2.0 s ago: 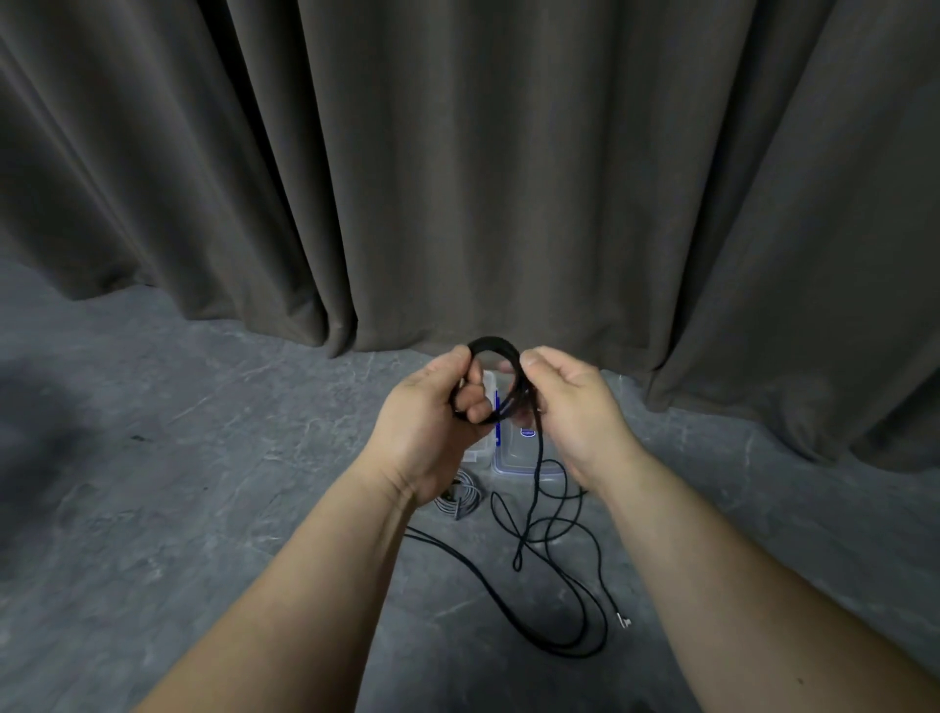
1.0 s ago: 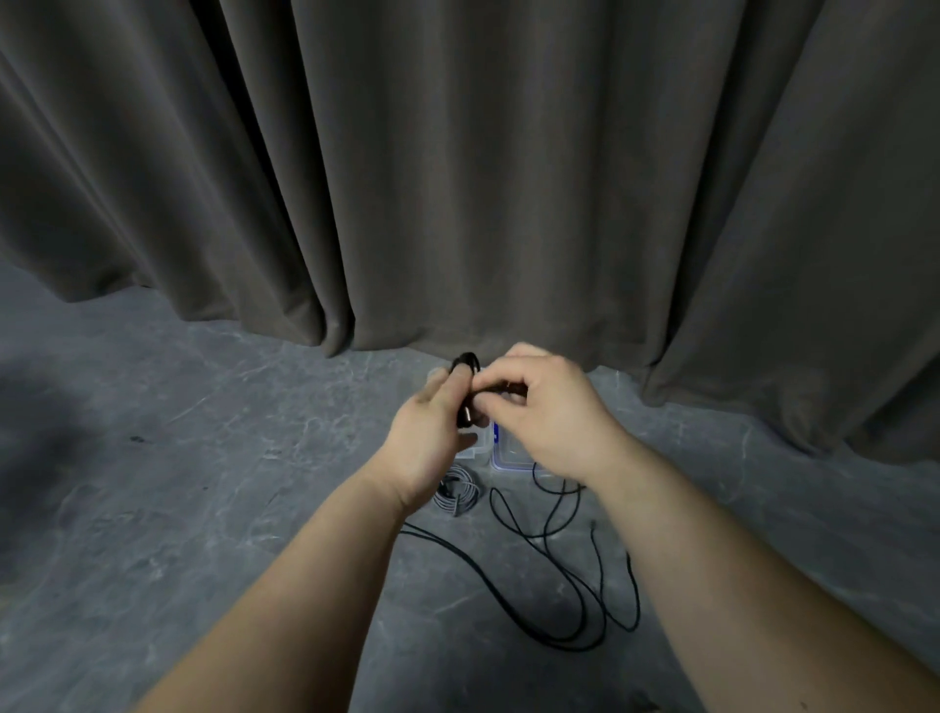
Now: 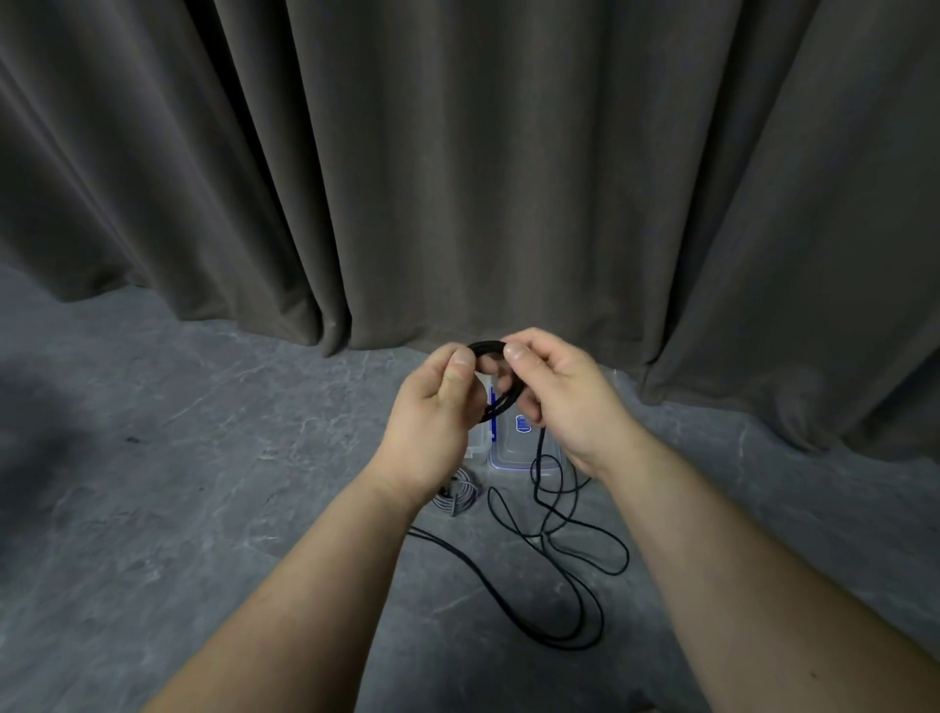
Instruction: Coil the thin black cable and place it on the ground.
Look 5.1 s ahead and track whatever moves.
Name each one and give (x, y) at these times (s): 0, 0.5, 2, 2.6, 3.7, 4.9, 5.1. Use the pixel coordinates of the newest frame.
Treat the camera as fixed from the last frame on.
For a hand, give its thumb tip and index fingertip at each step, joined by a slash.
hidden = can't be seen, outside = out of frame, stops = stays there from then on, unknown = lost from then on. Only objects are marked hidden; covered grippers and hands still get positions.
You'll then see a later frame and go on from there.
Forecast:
thin black cable with metal plugs: (495, 381) (503, 371) (443, 376) (484, 396) (492, 390) (465, 401) (481, 398)
left hand: (464, 348)/(495, 374) (484, 364)/(508, 358) (426, 354)/(435, 317) (460, 367)/(488, 348) (468, 365)/(498, 338) (458, 368)/(476, 347) (463, 369)/(488, 353)
right hand: (504, 345)/(488, 358) (521, 334)/(504, 341) (462, 419)/(428, 419) (475, 377)/(497, 372) (508, 349)/(491, 348) (468, 390)/(466, 382) (473, 374)/(494, 364)

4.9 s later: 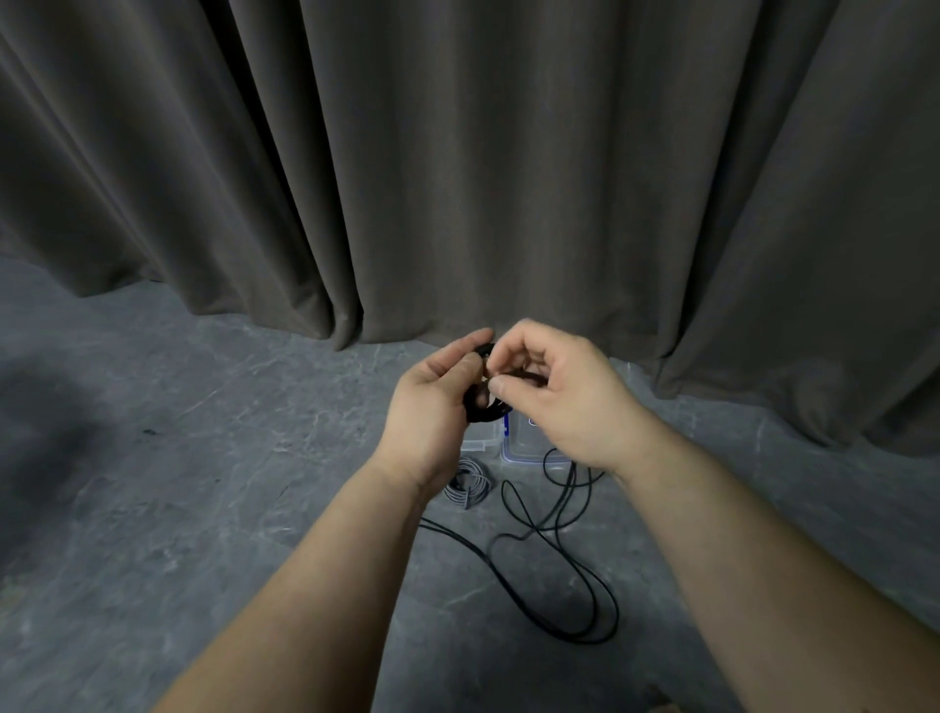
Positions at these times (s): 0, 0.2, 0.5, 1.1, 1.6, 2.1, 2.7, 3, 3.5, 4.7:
thin black cable with metal plugs: (485, 393) (500, 389) (503, 388) (509, 384) (501, 372) (433, 346) (483, 382) (509, 395) (501, 382) (492, 373)
left hand: (477, 359)/(495, 338) (482, 360)/(507, 344) (474, 355)/(507, 342) (483, 357)/(507, 340) (473, 342)/(503, 321) (399, 325)/(413, 296) (467, 354)/(489, 334) (485, 355)/(519, 350) (472, 352)/(503, 337) (455, 340)/(477, 370)
right hand: (487, 382)/(486, 372) (493, 365)/(514, 355) (522, 348)/(521, 350) (523, 335)/(502, 364) (522, 329)/(516, 362) (520, 396)/(500, 398) (487, 381)/(486, 375) (497, 361)/(512, 362) (520, 339)/(492, 355) (506, 348)/(491, 323)

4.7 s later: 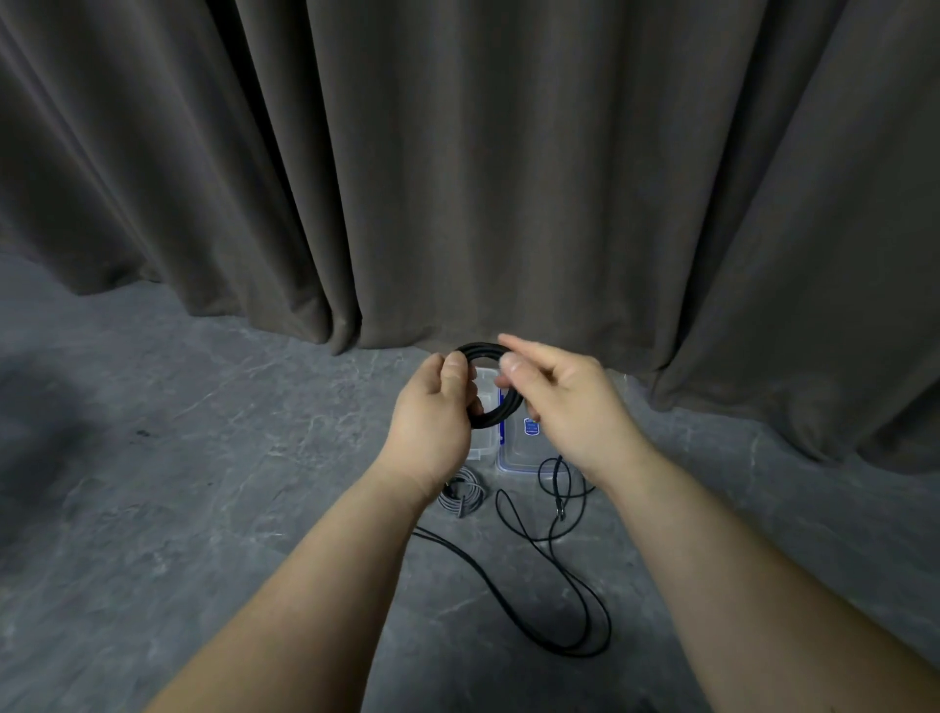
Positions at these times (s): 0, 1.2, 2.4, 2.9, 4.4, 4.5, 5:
thin black cable with metal plugs: (489, 384) (501, 408) (476, 385) (503, 397) (477, 393) (472, 389) (471, 387)
left hand: (453, 350)/(474, 380) (482, 375)/(484, 405) (445, 353)/(449, 385) (476, 370)/(471, 401) (455, 366)/(454, 396) (446, 362)/(449, 391) (445, 358)/(447, 379)
right hand: (503, 359)/(489, 334) (507, 390)/(495, 351) (545, 380)/(528, 367) (576, 331)/(582, 332) (521, 391)/(521, 381) (527, 385)/(509, 377) (516, 388)/(514, 406)

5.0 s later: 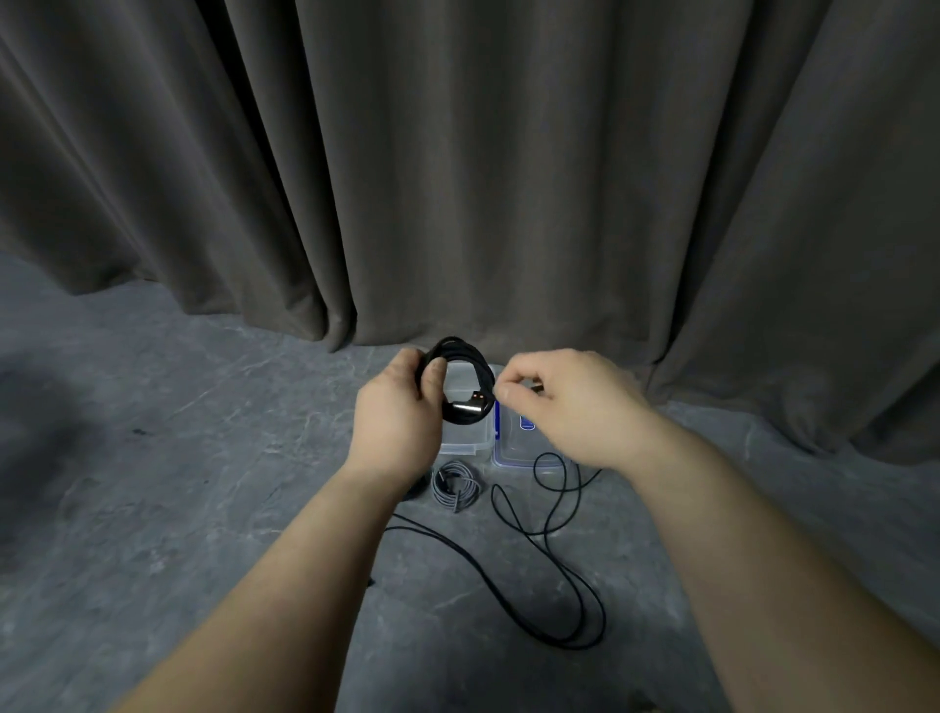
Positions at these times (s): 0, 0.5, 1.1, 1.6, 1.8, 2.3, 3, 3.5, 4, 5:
thin black cable with metal plugs: (458, 381) (457, 386) (448, 390) (454, 352) (463, 379) (483, 398) (480, 381) (479, 387) (501, 390) (483, 378)
left hand: (433, 353)/(435, 373) (437, 357)/(433, 383) (426, 361)/(420, 387) (435, 340)/(441, 362) (445, 360)/(446, 378) (466, 372)/(477, 377) (464, 357)/(466, 374) (461, 349)/(466, 384) (481, 359)/(482, 334) (457, 362)/(472, 345)
right hand: (503, 381)/(501, 399) (501, 386)/(484, 392) (517, 360)/(502, 378) (539, 348)/(529, 354) (531, 386)/(505, 381) (538, 347)/(531, 352) (505, 355)/(491, 365) (503, 369)/(483, 356) (521, 362)/(494, 355) (532, 365)/(509, 357)

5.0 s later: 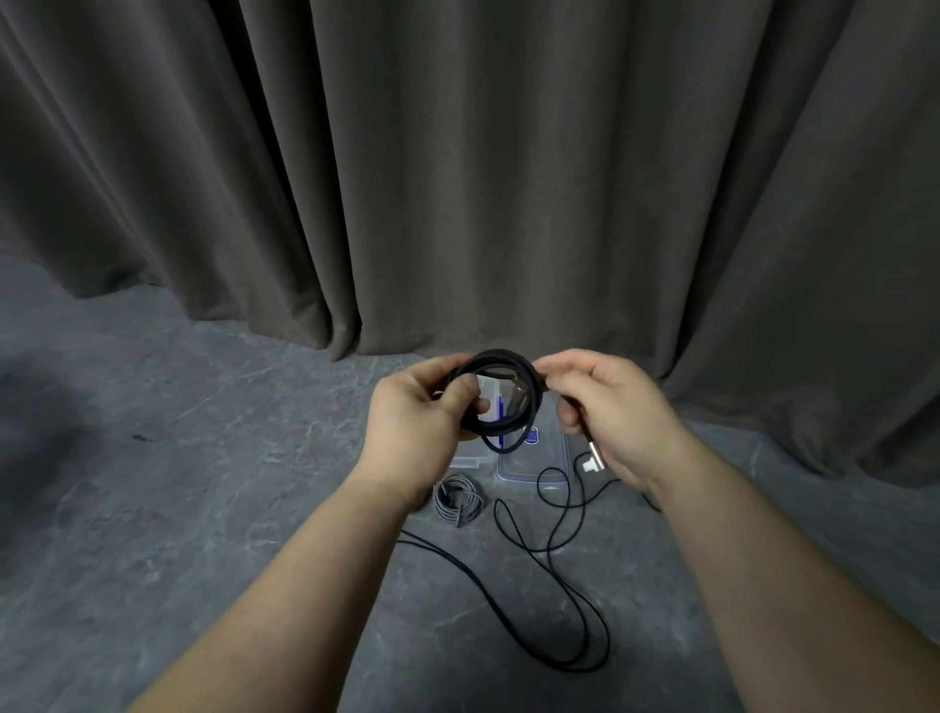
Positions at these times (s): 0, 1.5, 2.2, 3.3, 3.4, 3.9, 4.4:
thin black cable with metal plugs: (496, 394) (502, 403) (490, 405) (497, 376) (494, 377) (518, 418) (504, 405)
left hand: (470, 378)/(486, 360) (474, 390)/(488, 367) (462, 383)/(471, 363) (501, 388)/(489, 384) (504, 392)/(490, 387) (517, 408)/(515, 365) (500, 379)/(488, 362)
right hand: (545, 382)/(523, 374) (495, 420)/(506, 357) (516, 357)/(512, 354) (552, 374)/(529, 365) (531, 377)/(511, 371) (529, 398)/(515, 389) (521, 388)/(523, 367)

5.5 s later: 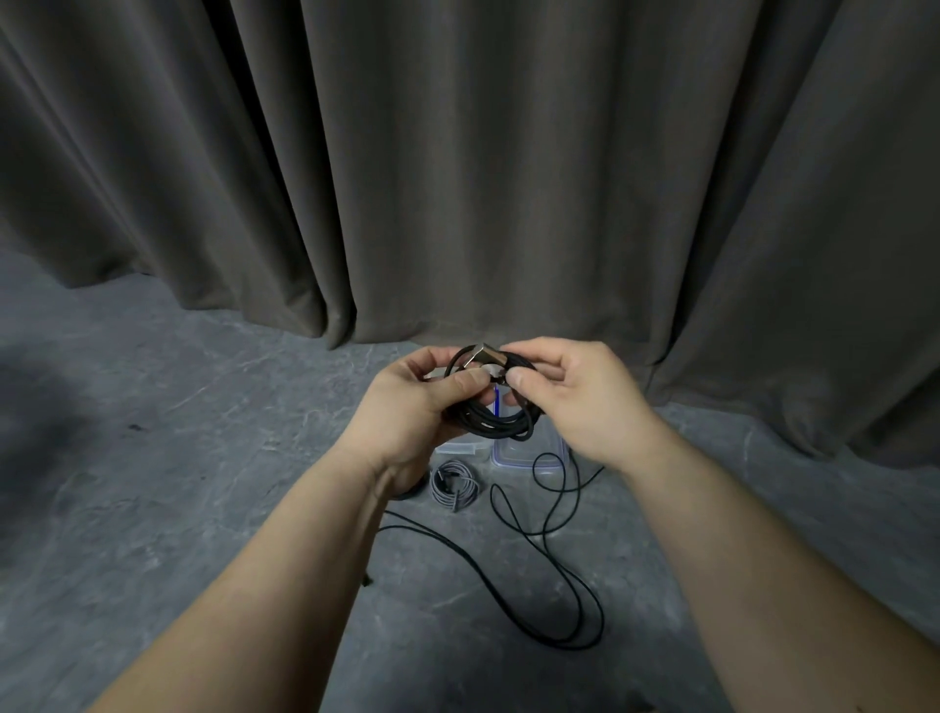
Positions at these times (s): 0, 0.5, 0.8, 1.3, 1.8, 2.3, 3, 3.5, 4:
left hand: (486, 378)/(483, 360) (483, 364)/(487, 346) (481, 360)/(483, 340) (477, 361)/(478, 329) (481, 367)/(474, 344) (484, 367)/(470, 365) (471, 358)/(475, 346) (477, 375)/(477, 360) (474, 369)/(474, 353)
right hand: (510, 375)/(490, 364) (515, 351)/(492, 338) (501, 352)/(496, 334) (520, 356)/(488, 336) (507, 371)/(496, 352) (502, 374)/(495, 362) (505, 363)/(504, 347) (511, 357)/(485, 313) (525, 347)/(516, 344)

